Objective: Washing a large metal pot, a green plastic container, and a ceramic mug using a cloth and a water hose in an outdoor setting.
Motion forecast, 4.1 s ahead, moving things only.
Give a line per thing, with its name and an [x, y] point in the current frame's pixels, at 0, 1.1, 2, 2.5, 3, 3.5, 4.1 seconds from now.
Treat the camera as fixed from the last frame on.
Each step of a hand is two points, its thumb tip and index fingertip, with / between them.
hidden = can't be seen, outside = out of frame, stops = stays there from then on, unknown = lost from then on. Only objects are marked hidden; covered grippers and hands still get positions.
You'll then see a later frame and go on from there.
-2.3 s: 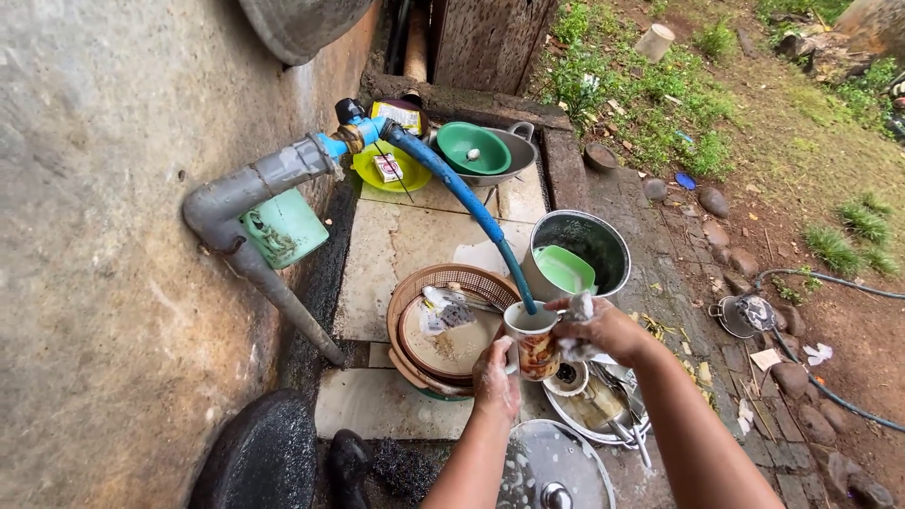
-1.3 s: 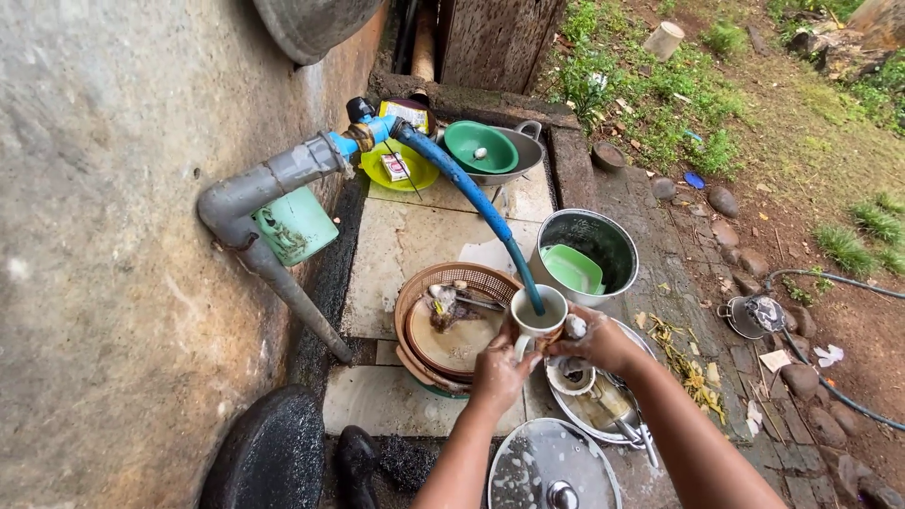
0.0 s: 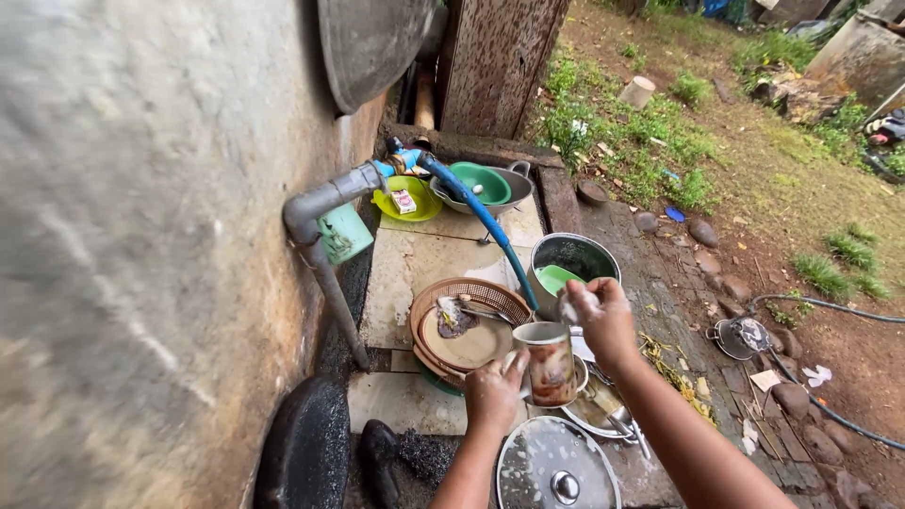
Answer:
patterned ceramic mug: [544, 363] [503, 418] [494, 396] [510, 424] [468, 381] [505, 385] [507, 391]
soapy washing cloth: [568, 307] hidden [570, 359] [539, 382] [578, 355] hidden hidden
left hand: [523, 357]/[516, 373] [478, 351]/[494, 388] [410, 351]/[446, 376] [421, 366]/[464, 400] [402, 354]/[426, 372] [463, 360]/[466, 361] [462, 369]/[486, 390]
right hand: [571, 289]/[576, 290] [489, 445]/[465, 421] [545, 358]/[554, 337] [521, 375]/[511, 368] [557, 350]/[555, 343] [487, 430]/[473, 394] [498, 424]/[500, 412]

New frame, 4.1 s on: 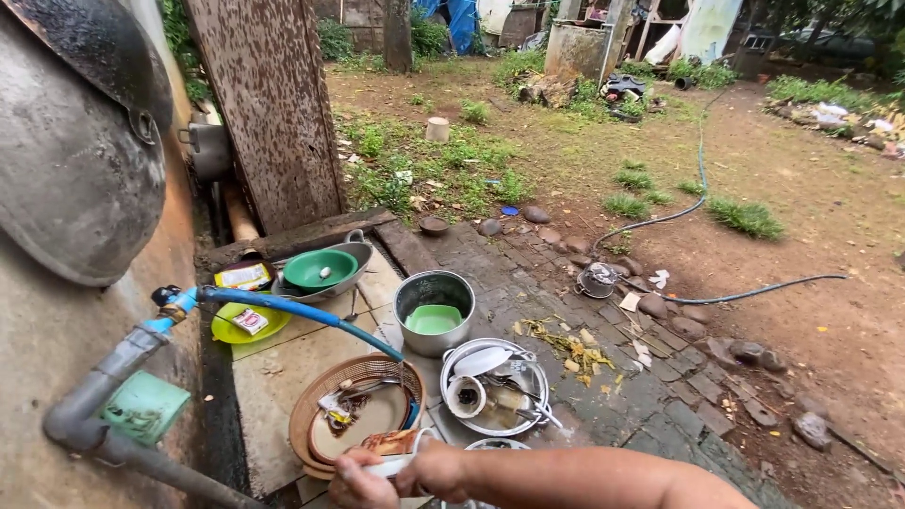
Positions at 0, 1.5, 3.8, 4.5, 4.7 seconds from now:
patterned ceramic mug: [392, 452] [480, 360] [422, 315] stops
soapy washing cloth: hidden [464, 340] hidden [414, 409] [415, 420]
metal spoon: hidden hidden [418, 371] [434, 454] [432, 462]
left hand: [341, 459]/[379, 462] [352, 474]/[365, 485] [412, 373]/[403, 393] [428, 443]/[438, 437] [427, 452]/[435, 437]
right hand: [402, 488]/[399, 474] [468, 349]/[470, 345] outside [423, 414]/[419, 409] [418, 428]/[421, 424]

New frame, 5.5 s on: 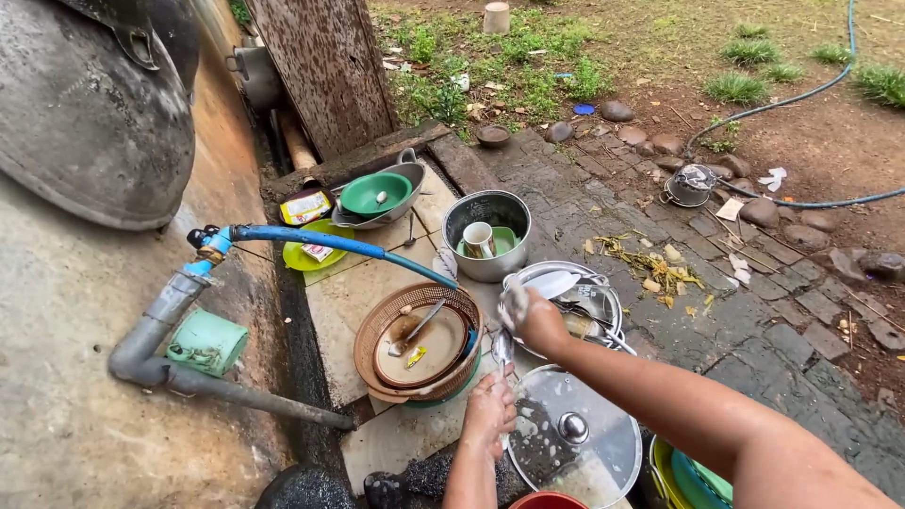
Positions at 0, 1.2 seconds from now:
left hand: [505, 382]/[512, 365] [482, 376]/[484, 375]

